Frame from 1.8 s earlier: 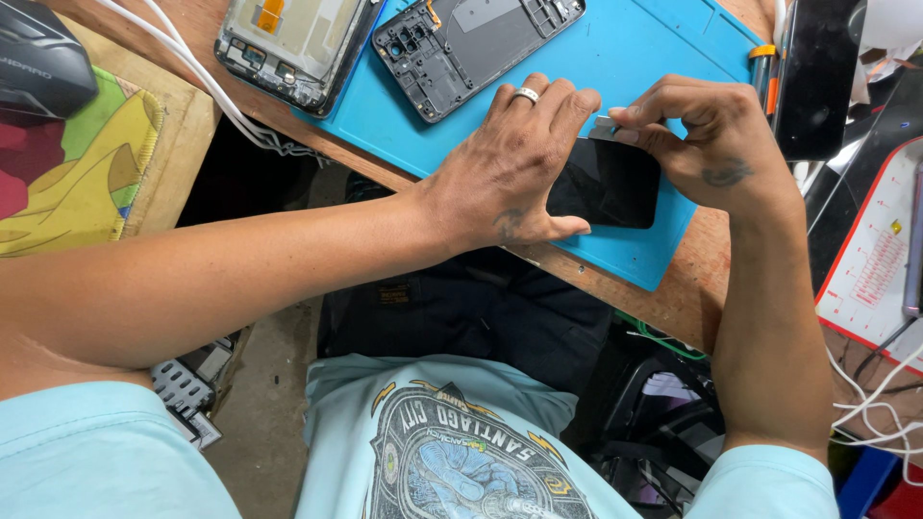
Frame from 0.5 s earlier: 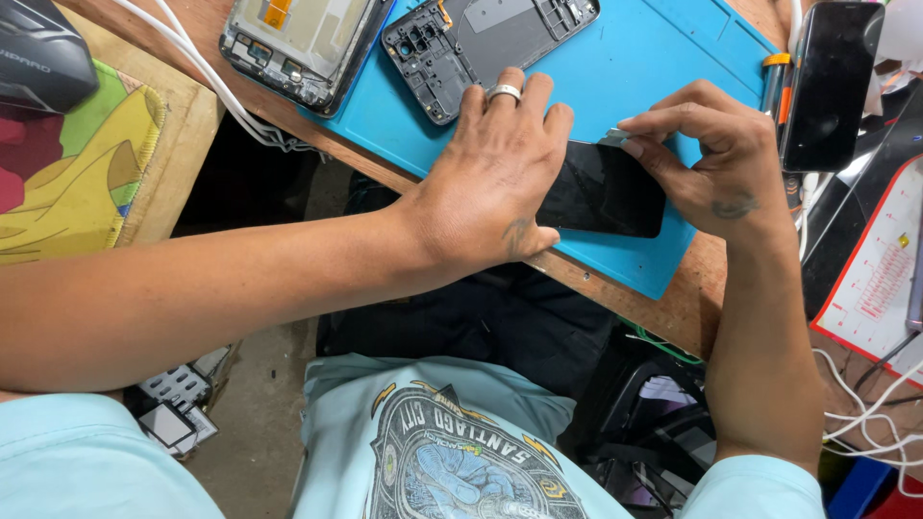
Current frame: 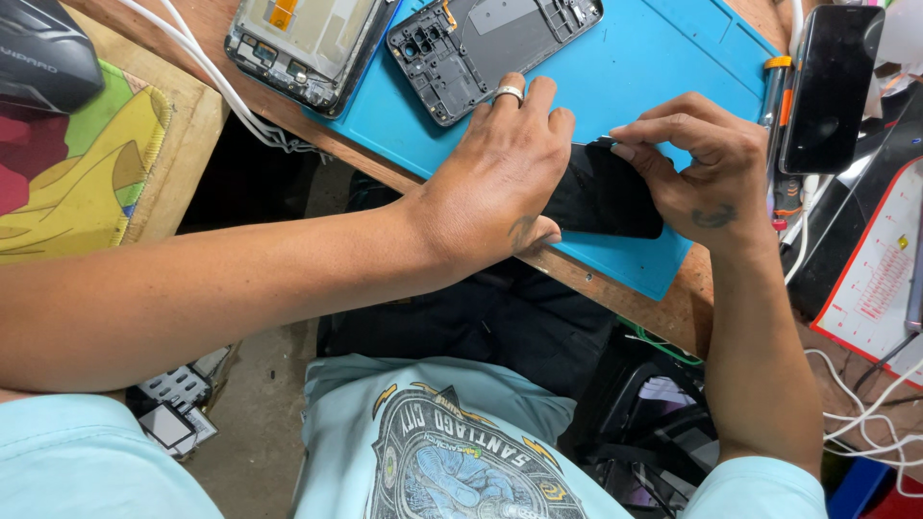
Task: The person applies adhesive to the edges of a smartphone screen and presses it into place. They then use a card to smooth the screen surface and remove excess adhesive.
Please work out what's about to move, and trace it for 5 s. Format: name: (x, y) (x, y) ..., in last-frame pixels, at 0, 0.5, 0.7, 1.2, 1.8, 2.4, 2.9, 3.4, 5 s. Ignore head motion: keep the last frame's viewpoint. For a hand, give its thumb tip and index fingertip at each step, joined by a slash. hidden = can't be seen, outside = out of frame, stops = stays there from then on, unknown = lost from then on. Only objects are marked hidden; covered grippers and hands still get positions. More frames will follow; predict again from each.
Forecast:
black smartphone screen panel: (580, 189) (583, 189) (591, 186) (601, 186) (600, 187) (598, 185) (606, 188) (606, 190) (583, 191)
left hand: (548, 233)/(536, 136) (550, 234)/(542, 136) (558, 238)/(553, 135) (560, 236)/(558, 135) (558, 237)/(559, 135) (563, 240)/(559, 135) (565, 241)/(566, 133) (568, 246)/(627, 105) (541, 238)/(607, 110)
right hand: (615, 142)/(620, 139) (616, 135)/(623, 143) (619, 138)/(626, 142) (633, 135)/(626, 130) (624, 140)/(627, 138) (624, 135)/(625, 138) (638, 136)/(628, 133) (638, 137)/(633, 105) (737, 73)/(754, 54)

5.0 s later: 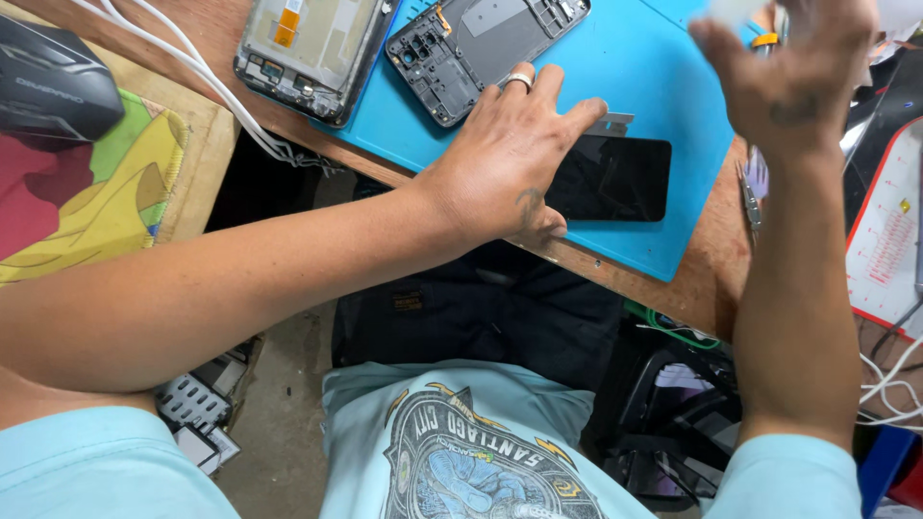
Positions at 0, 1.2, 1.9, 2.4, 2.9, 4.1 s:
translucent squeeze bottle with nozzle: (736, 12) (733, 134) hidden hidden hidden hidden
left hand: (545, 228)/(600, 97) (549, 230)/(598, 101) (548, 226)/(602, 102) (544, 221)/(601, 98) (555, 220)/(610, 100) (540, 216)/(518, 142)
right hand: (725, 54)/(740, 33) (732, 177)/(727, 124) unknown

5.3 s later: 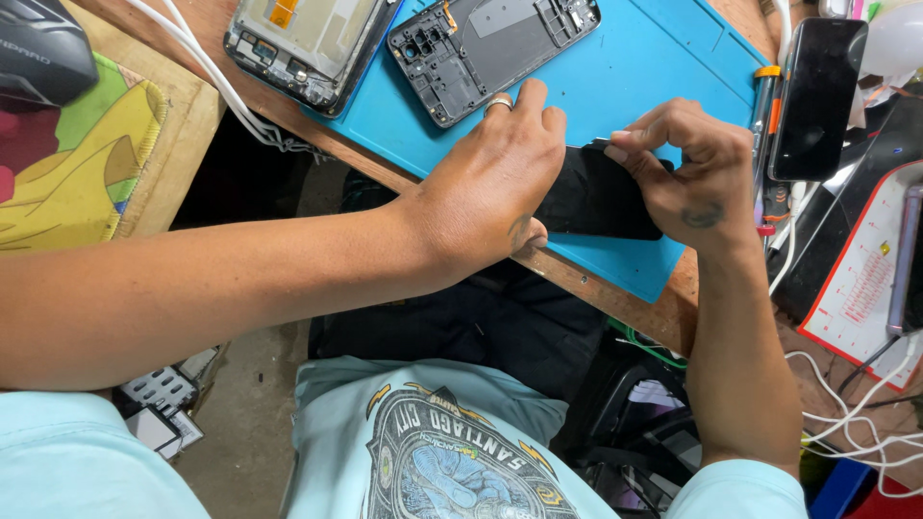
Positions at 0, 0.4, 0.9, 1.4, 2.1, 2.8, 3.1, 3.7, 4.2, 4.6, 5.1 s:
black smartphone screen panel: (583, 192) (584, 191) (581, 191) (584, 198) (579, 199) (574, 199) (579, 199) (584, 199) (599, 193) stops
left hand: (532, 233)/(525, 148) (531, 235)/(522, 151) (536, 237)/(534, 143) (532, 241)/(551, 133) (532, 240)/(546, 130) (533, 242)/(547, 142) (536, 245)/(548, 141) (536, 240)/(562, 126) (545, 232)/(583, 120) (555, 232)/(583, 118) (555, 228)/(577, 132)
right hand: (608, 147)/(629, 154) (607, 141)/(621, 156) (609, 140)/(623, 141) (615, 149)/(621, 137) (606, 154)/(620, 148) (592, 151)/(616, 170) (598, 144)/(616, 154) (617, 147)/(618, 137) (643, 153)/(641, 137) stops

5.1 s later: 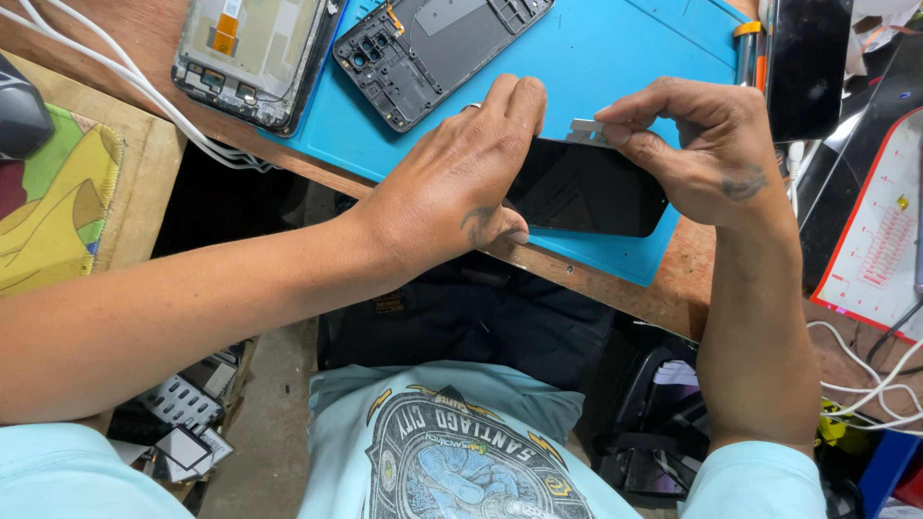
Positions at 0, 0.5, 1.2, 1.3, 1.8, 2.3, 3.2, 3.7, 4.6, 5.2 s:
black smartphone screen panel: (565, 186) (581, 166) (580, 177) (582, 178) (573, 184) (568, 186) (574, 181) (579, 176) (600, 176) (609, 172)
metal razor blade: (587, 133) (608, 137) (638, 170) (637, 171) (637, 181) (635, 183) (649, 175) (665, 91) (669, 71) (669, 71)
left hand: (527, 228)/(530, 130) (526, 148)/(542, 114) (548, 198)/(541, 139) (557, 188)/(533, 152) (525, 164)/(529, 154) (523, 173)/(526, 162) (512, 173)/(538, 141) (502, 174)/(524, 154) (508, 171)/(535, 159) (494, 161)/(523, 156)
right hand: (619, 137)/(613, 125) (626, 144)/(640, 129) (634, 174)/(640, 159) (633, 180)/(640, 162) (634, 188)/(643, 169) (634, 190)/(643, 171) (662, 169)/(674, 157) (686, 95)/(701, 91) (697, 349)/(704, 311) (707, 366)/(728, 321)

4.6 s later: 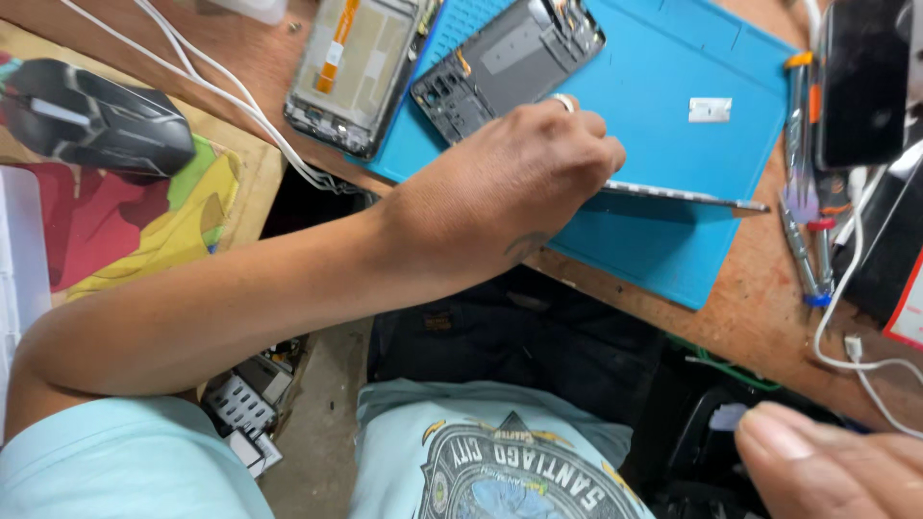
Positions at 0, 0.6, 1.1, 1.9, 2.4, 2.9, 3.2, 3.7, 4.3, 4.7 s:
black smartphone screen panel: (635, 198) (644, 196) (631, 190) (615, 192) (613, 194) (615, 195) (616, 197) (617, 198) (619, 195) (652, 188)
left hand: (554, 194)/(577, 183) (543, 186)/(568, 182) (560, 179)/(574, 166) (578, 194)/(579, 160) (565, 176)/(581, 140) (543, 186)/(567, 145) (537, 183)/(550, 161) (538, 179)/(543, 164) (538, 185)/(554, 171) (582, 172)/(600, 146)
right hand: (742, 378)/(748, 340) (753, 397)/(774, 352) (624, 226)/(667, 182) (552, 209)/(626, 179) (548, 215)/(626, 182) (552, 214)/(629, 184) (555, 212)/(628, 187) (556, 211)/(628, 184) (570, 211)/(635, 177) (594, 189)/(659, 172)

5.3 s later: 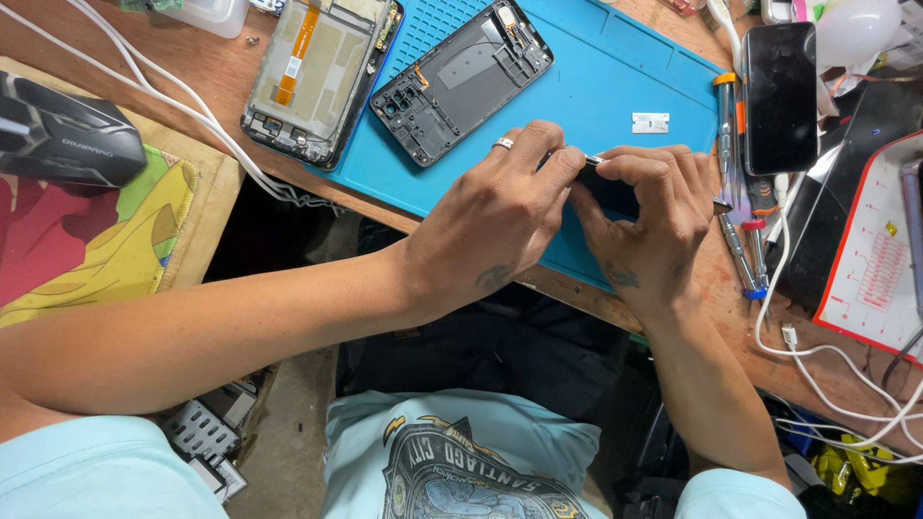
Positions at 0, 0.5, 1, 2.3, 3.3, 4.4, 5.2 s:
left hand: (554, 201)/(575, 159) (567, 204)/(584, 137) (550, 208)/(586, 150) (547, 208)/(579, 152) (551, 207)/(570, 156) (576, 210)/(583, 150) (561, 204)/(577, 167)
right hand: (574, 186)/(610, 175) (599, 183)/(618, 158) (623, 176)/(616, 143) (650, 195)/(638, 161) (655, 202)/(647, 170) (663, 194)/(652, 163) (666, 191)/(658, 161)

